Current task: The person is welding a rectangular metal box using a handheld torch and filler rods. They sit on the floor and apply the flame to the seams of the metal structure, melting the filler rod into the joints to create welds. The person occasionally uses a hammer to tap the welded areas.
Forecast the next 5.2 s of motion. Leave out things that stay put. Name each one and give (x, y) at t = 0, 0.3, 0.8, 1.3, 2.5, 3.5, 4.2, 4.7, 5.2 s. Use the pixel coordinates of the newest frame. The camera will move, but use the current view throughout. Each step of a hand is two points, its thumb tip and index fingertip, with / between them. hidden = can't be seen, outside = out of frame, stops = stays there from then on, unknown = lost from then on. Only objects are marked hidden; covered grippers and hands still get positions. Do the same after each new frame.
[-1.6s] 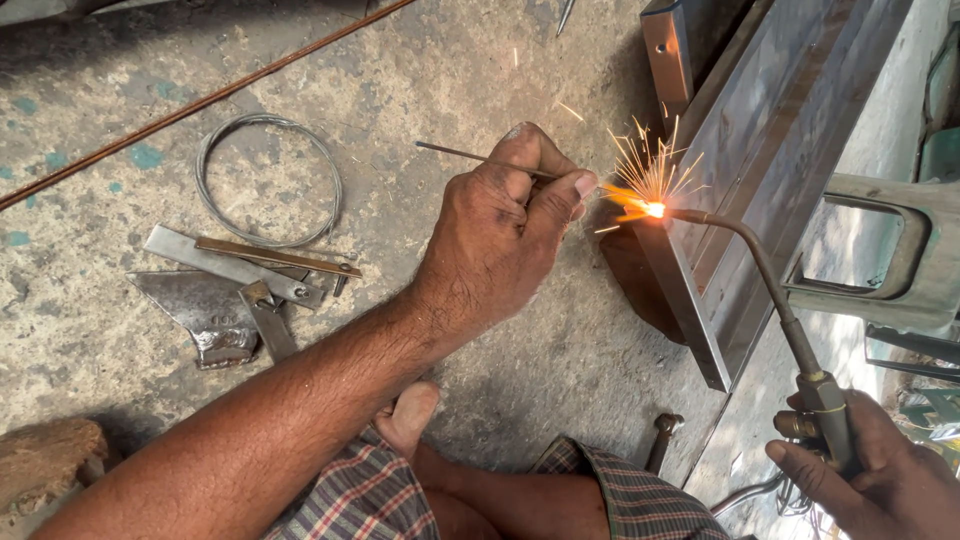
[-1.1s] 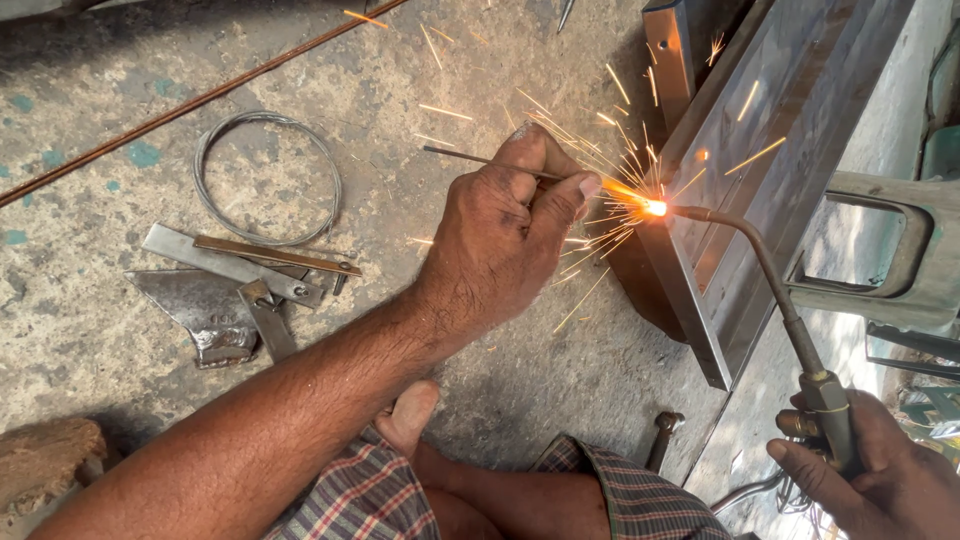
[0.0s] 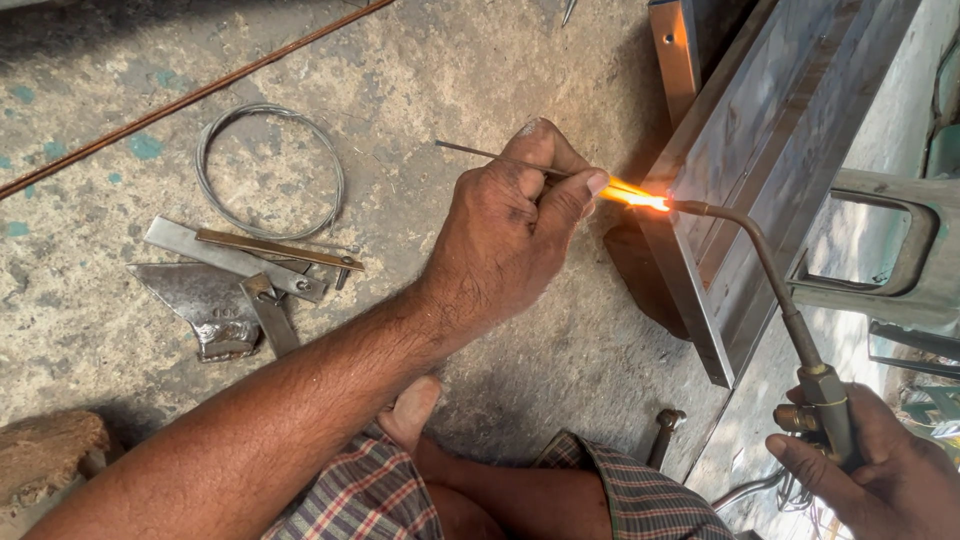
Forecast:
gas welding torch: (792, 318) (799, 322) (800, 320) (813, 324) (789, 320) (789, 314) (790, 312) (793, 313) (784, 307)
thin short filler rod: (537, 168) (543, 169) (549, 173) (554, 173) (555, 171) (561, 174) stops
left hand: (590, 183)/(575, 194) (593, 183)/(578, 194) (602, 181)/(587, 196) (607, 185)/(595, 195) (585, 179)/(580, 199) (590, 178)/(594, 192) (578, 179)/(578, 194) stops
right hand: (785, 441)/(806, 408) (797, 452)/(814, 408) (792, 446)/(814, 397) (800, 452)/(812, 406) (783, 449)/(807, 412) (780, 436)/(810, 398) (784, 435)/(814, 393) (784, 433)/(824, 391) (771, 433)/(800, 405)

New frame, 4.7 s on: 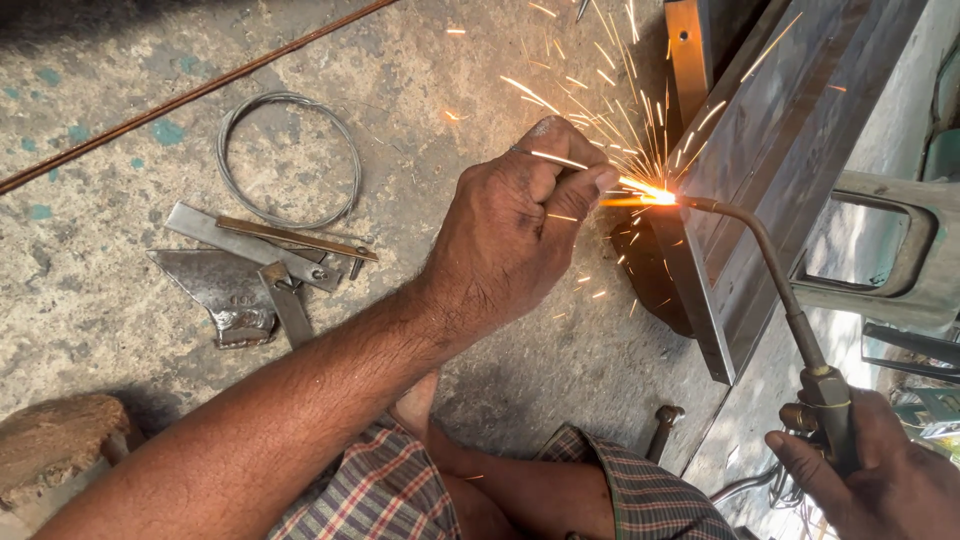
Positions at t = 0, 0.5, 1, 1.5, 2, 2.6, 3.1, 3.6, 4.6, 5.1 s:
gas welding torch: (797, 318) (787, 312) (785, 312) (791, 312) (790, 312) (788, 315) (791, 316) (774, 321) stops
left hand: (606, 173)/(598, 193) (595, 173)/(593, 193) (600, 172)/(596, 190) (602, 174)/(597, 194) (601, 176)/(599, 191) (599, 180)/(599, 191) (604, 179)/(597, 187) (566, 136)/(573, 144) (574, 144)/(577, 151) (577, 144)/(582, 148)
right hand: (784, 436)/(825, 396) (771, 436)/(801, 409) (772, 435)/(789, 401) (778, 437)/(804, 397) (777, 436)/(808, 395) (778, 438)/(810, 400) (777, 439)/(797, 401) (756, 438)/(786, 411) (762, 441)/(788, 416) (761, 439)/(795, 416)

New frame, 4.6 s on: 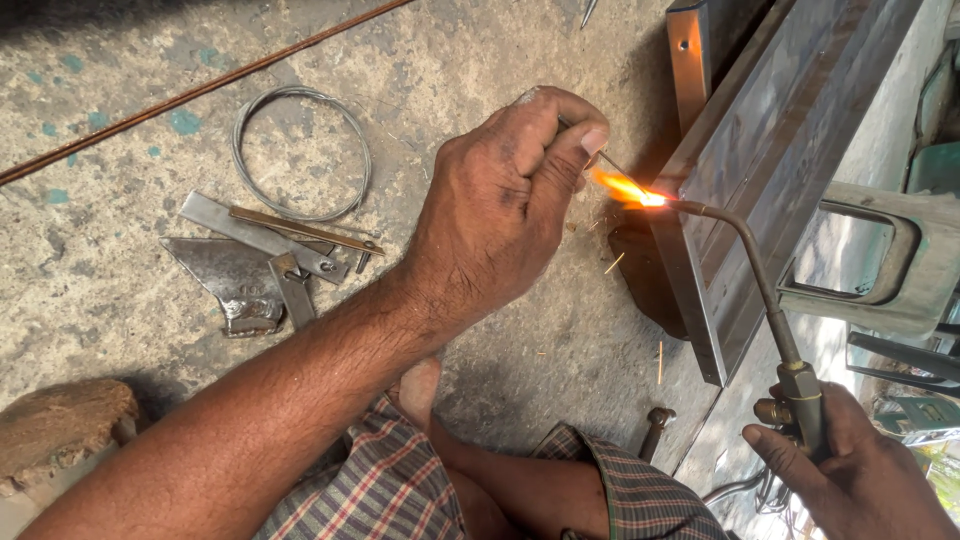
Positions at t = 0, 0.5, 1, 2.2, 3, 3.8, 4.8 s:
gas welding torch: (777, 316) (777, 317) (780, 314) (777, 304) (777, 301) (772, 297) (772, 294)
right hand: (759, 437)/(785, 413) (758, 435)/(792, 413) (756, 432)/(784, 404) (760, 422)/(793, 395) (758, 419)/(797, 390) (755, 417)/(788, 371) (758, 414)/(796, 367)

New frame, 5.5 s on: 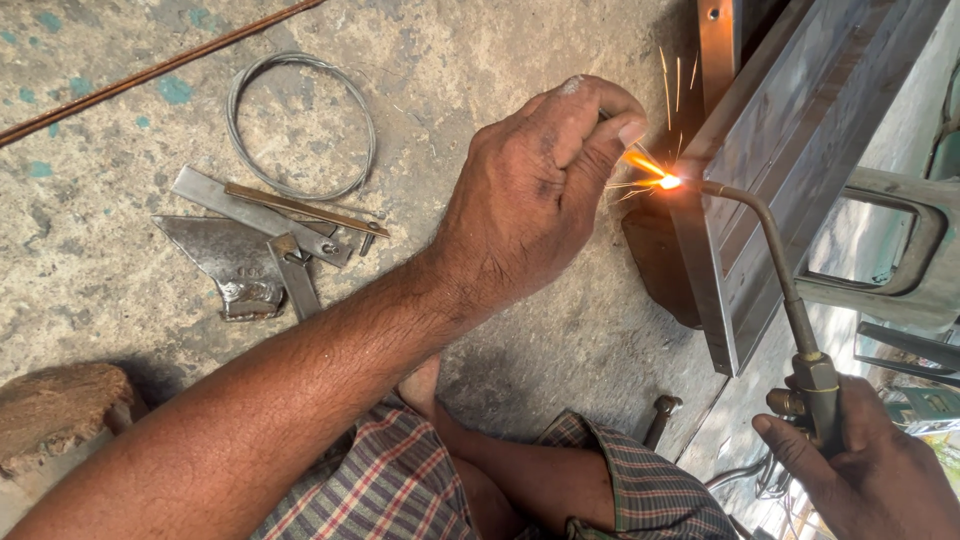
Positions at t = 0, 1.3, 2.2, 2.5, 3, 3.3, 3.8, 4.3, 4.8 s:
thin short filler rod: (639, 148) (635, 153) (634, 154) (635, 153) (636, 155) (635, 158) (639, 167) (630, 169) (627, 166)
left hand: (628, 132)/(629, 132) (624, 135)/(624, 140) (626, 135)/(626, 138) (627, 135)/(626, 140) (625, 136)/(624, 137) (626, 134)/(626, 140) (621, 141)/(623, 151) (613, 143)/(617, 151) (614, 143)/(614, 146)
right hand: (771, 428)/(816, 389) (769, 427)/(808, 388) (771, 427)/(807, 389) (772, 428)/(810, 391) (775, 424)/(812, 389) (772, 423)/(817, 389) (784, 436)/(810, 412) (782, 425)/(824, 406) (777, 423)/(818, 407)

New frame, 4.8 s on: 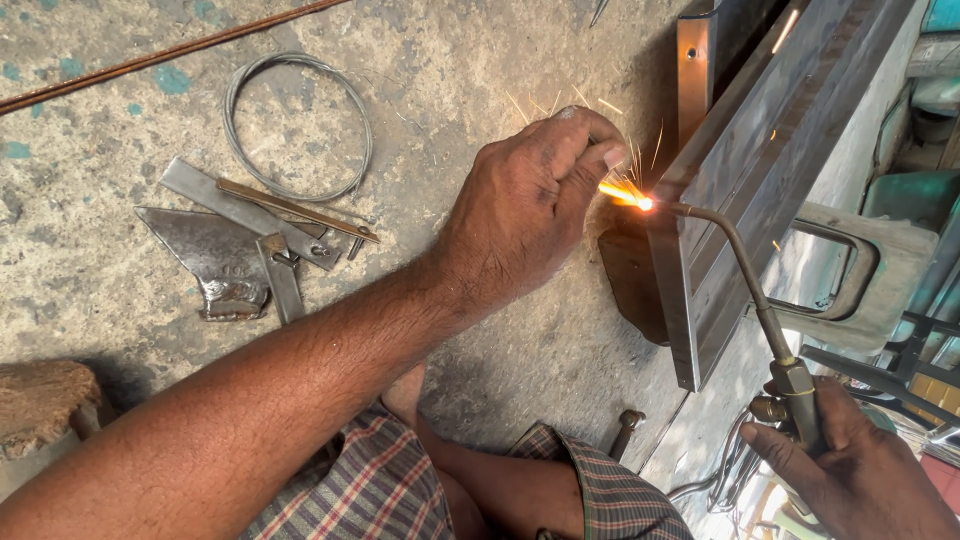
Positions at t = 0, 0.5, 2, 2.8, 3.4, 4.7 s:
gas welding torch: (766, 315) (767, 316) (774, 312) (783, 315) (775, 319) (810, 314)
left hand: (614, 152)/(613, 155) (616, 154)/(615, 160) (621, 157)/(621, 158) (623, 148)/(626, 150) (621, 136)/(625, 139) (601, 143)/(604, 144)
right hand: (753, 428)/(791, 413) (751, 429)/(785, 415) (754, 427)/(785, 410) (754, 432)/(789, 405) (751, 441)/(780, 422) (797, 448)/(835, 398)

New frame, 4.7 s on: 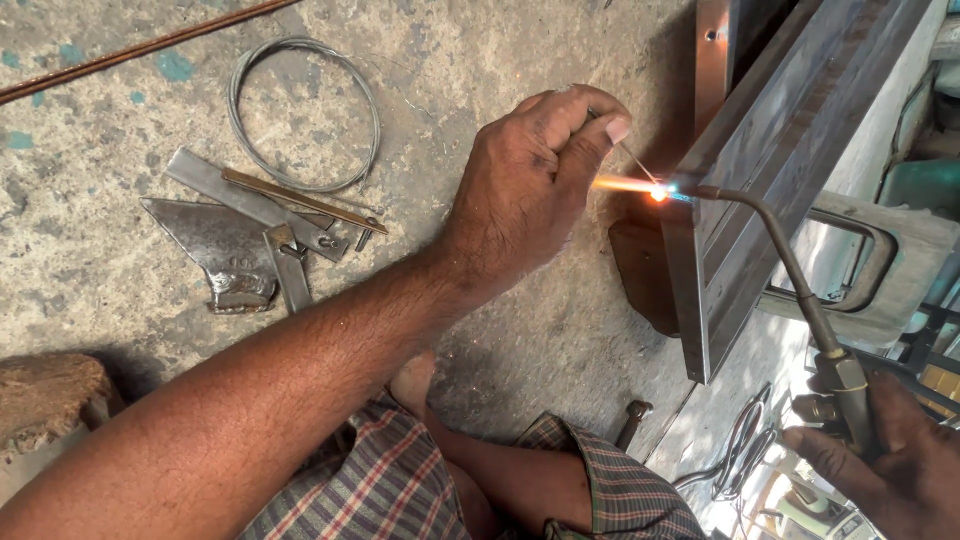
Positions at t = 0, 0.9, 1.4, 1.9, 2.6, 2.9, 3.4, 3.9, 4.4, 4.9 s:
gas welding torch: (810, 305) (814, 289) (813, 291) (818, 293) (820, 293) (817, 293) (798, 293) (788, 293) (800, 295) (852, 277)
thin short filler rod: (633, 158) (625, 154) (628, 156) (630, 154) (633, 150) (637, 151) (633, 157) (631, 158) (626, 148) (635, 74)
left hand: (611, 128)/(613, 130) (607, 124)/(609, 127) (608, 123)/(613, 127) (609, 122)/(617, 119) (619, 113)/(626, 110) (619, 119)/(623, 114) (620, 127)/(624, 120) (616, 122)/(622, 122) (615, 113)/(615, 118) (583, 81)/(600, 68)
right hand: (797, 438)/(834, 387) (823, 428)/(830, 378) (823, 427)/(836, 377) (823, 430)/(835, 374) (816, 429)/(838, 384) (820, 432)/(837, 385) (801, 429)/(826, 381) (790, 420)/(811, 371) (790, 423)/(820, 377) (811, 408)/(836, 363)

